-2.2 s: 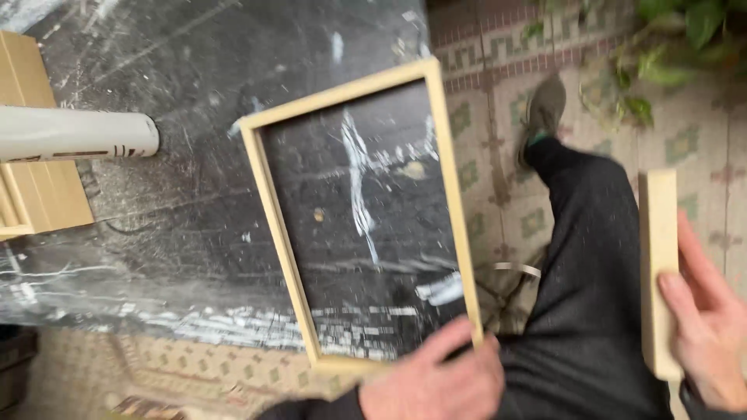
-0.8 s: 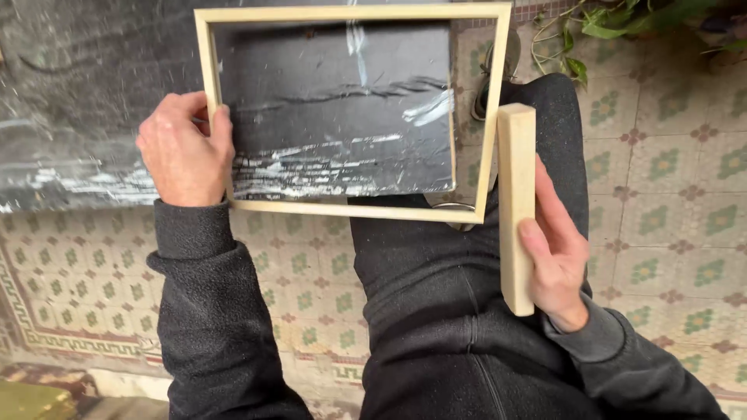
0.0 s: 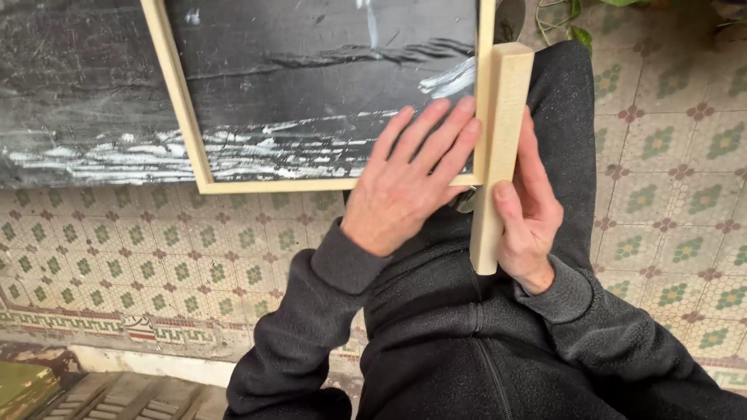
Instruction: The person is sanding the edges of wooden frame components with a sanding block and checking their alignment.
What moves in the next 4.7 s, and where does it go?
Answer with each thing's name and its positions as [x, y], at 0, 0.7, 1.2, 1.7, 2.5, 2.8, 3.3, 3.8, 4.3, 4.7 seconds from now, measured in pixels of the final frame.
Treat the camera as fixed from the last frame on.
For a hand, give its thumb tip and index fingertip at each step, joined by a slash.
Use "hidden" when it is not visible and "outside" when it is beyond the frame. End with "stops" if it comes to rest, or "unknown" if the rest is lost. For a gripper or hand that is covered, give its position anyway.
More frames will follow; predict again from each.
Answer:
rectangular wooden frame: [327, 70] [316, 70] [323, 71] [313, 63] [314, 73] [316, 82] [315, 81] [324, 85] [340, 97] [342, 96]
long wooden sanding block: [502, 157] [493, 184] [505, 104] [503, 26] [505, 54] [531, 114] [502, 155] [495, 173] [493, 49] [483, 55]
left hand: [467, 190]/[472, 123] [465, 187]/[463, 109] [465, 196]/[467, 108] [464, 194]/[468, 108] [462, 192]/[465, 104] [470, 200]/[469, 99] [475, 204]/[463, 83] [457, 210]/[463, 87] [460, 203]/[454, 101] [461, 204]/[451, 104]
right hand: [503, 185]/[524, 126] [492, 194]/[516, 131] [498, 104]/[521, 36] [520, 63]/[536, 7] [513, 43]/outside [536, 137]/[565, 65] [498, 175]/[532, 105] [499, 169]/[508, 85] [499, 85]/[502, 5] [500, 115]/[481, 52]

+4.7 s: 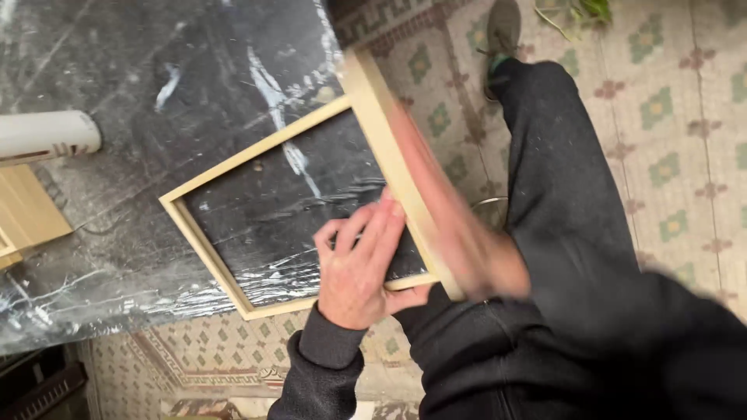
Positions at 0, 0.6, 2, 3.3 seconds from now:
rectangular wooden frame: [303, 219] [307, 224] [295, 225] [285, 226]
long wooden sanding block: [400, 173] [402, 153] [442, 141] [401, 210]
right hand: [425, 232]/[403, 161] [402, 156]/[384, 104] [426, 134]/[448, 86] [423, 249]/[400, 204]

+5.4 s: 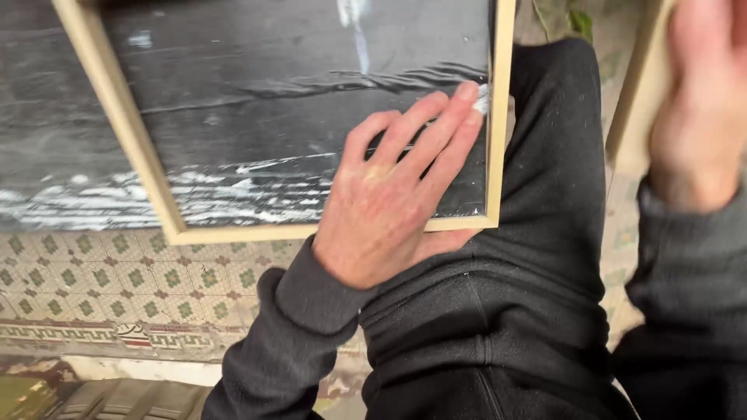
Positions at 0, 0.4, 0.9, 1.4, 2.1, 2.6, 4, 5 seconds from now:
rectangular wooden frame: [306, 93] [310, 82] [300, 52] [292, 38] [354, 63] [309, 80] [311, 104] [312, 93]
long wooden sanding block: [642, 76] [625, 151] [612, 144] [613, 134] [602, 135] [578, 139] outside [509, 164]
left hand: [471, 242]/[470, 114] [458, 203]/[481, 134] [474, 196]/[484, 189] outside [487, 179]/[451, 16] [441, 226]/[471, 187] [471, 239]/[422, 134] [470, 210]/[434, 114]
right hand: [667, 59]/outside [629, 147]/[655, 96] [610, 162]/[641, 110] [612, 150]/[635, 99] [597, 157]/[623, 103] [590, 163]/[597, 102] [462, 57]/outside [498, 146]/[523, 61]

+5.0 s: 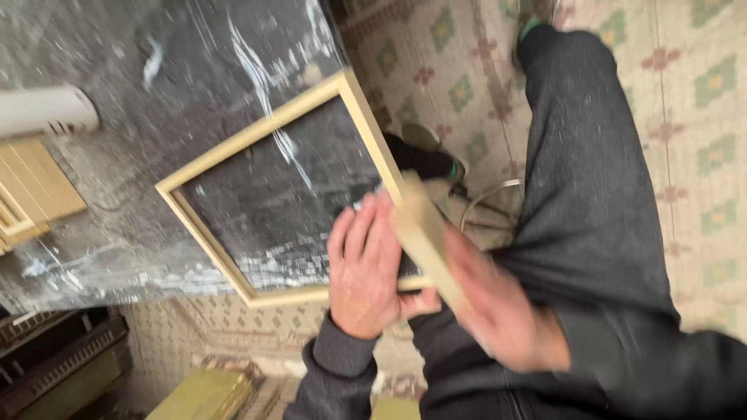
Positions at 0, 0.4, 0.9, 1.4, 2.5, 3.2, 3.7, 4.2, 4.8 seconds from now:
rectangular wooden frame: [298, 204] [295, 196] [292, 200] [296, 220] [327, 249] [173, 300] [294, 184] [298, 185] [303, 186]
long wooden sanding block: [438, 254] [438, 260] [437, 244] [556, 259] [591, 218] [583, 215] [522, 280] [498, 275] [507, 259]
left hand: [444, 274]/[389, 201] [441, 275]/[384, 199] [444, 284]/[390, 199] [447, 281]/[395, 220] [372, 398]/[372, 375] [299, 364]/[273, 362] [381, 79]/[343, 74] unknown
right hand: [437, 231]/[428, 166] [455, 295]/[441, 239] [445, 276]/[453, 216] [569, 303]/[585, 241] [603, 244]/[621, 178] [596, 234]/[612, 170] [539, 298]/[540, 240] [507, 297]/[509, 240] [508, 275]/[519, 207]

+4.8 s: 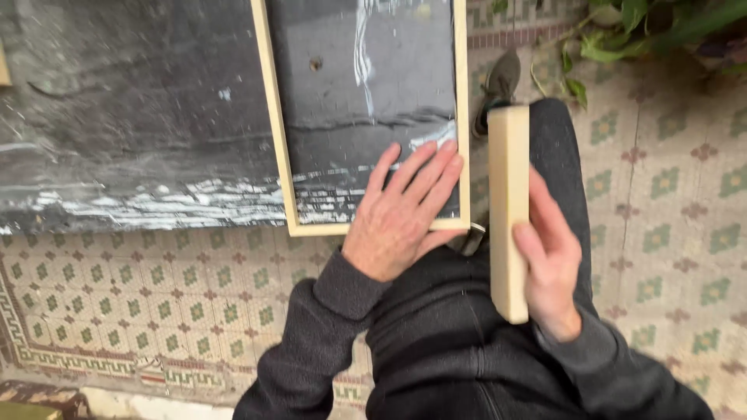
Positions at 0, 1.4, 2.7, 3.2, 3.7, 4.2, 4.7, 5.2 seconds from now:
rectangular wooden frame: [368, 93] [356, 113] [352, 99] [354, 109] [353, 117] [349, 120] [351, 101] [358, 79]
long wooden sanding block: [510, 212] [462, 132] outside outside [499, 119] [523, 91] [485, 117] [477, 68]
left hand: [459, 229]/[453, 152] [452, 240]/[444, 156] [444, 246]/[448, 167] [442, 256]/[433, 185] [447, 253]/[433, 186] [447, 264]/[433, 195] [448, 250]/[435, 185] [444, 236]/[436, 159]
right hand: [513, 222]/[525, 171] [528, 170]/[492, 104] outside [600, 104]/[580, 5] [542, 218]/[551, 139] [475, 9]/outside [479, 134]/[483, 67] [464, 40]/outside

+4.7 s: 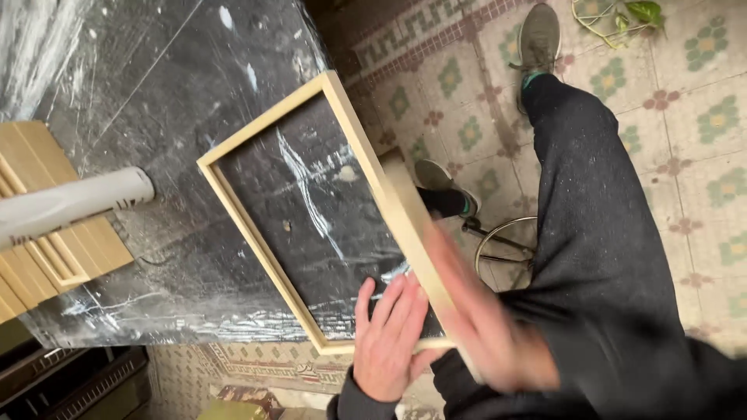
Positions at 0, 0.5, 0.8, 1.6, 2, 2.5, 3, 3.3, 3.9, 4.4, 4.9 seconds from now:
rectangular wooden frame: [327, 228] [323, 216] [319, 229] [343, 229] [345, 216] [345, 214] [345, 217] [343, 217] [341, 219] [341, 219] [336, 214]
long wooden sanding block: [430, 271] [406, 231] [399, 226] [449, 237] [431, 233] [415, 216] [428, 283] [404, 181] [432, 317] [424, 276] [433, 305]
left hand: [449, 351]/[421, 293] [442, 338]/[412, 277] [435, 332]/[408, 274] [459, 339]/[423, 276] [449, 331]/[421, 272] [449, 334]/[425, 273] [452, 340]/[415, 274] [449, 335]/[425, 274] [446, 328]/[416, 276] [454, 339]/[418, 281] [452, 331]/[420, 278]
right hand: [430, 283]/[417, 217] [385, 210]/[371, 144] [416, 277]/[409, 210] [434, 258]/[461, 189] [418, 258]/[446, 183] [423, 263]/[424, 195] [424, 316]/[441, 237] [397, 193]/[412, 113] [439, 318]/[428, 274] [411, 277]/[414, 211] [429, 323]/[442, 258]

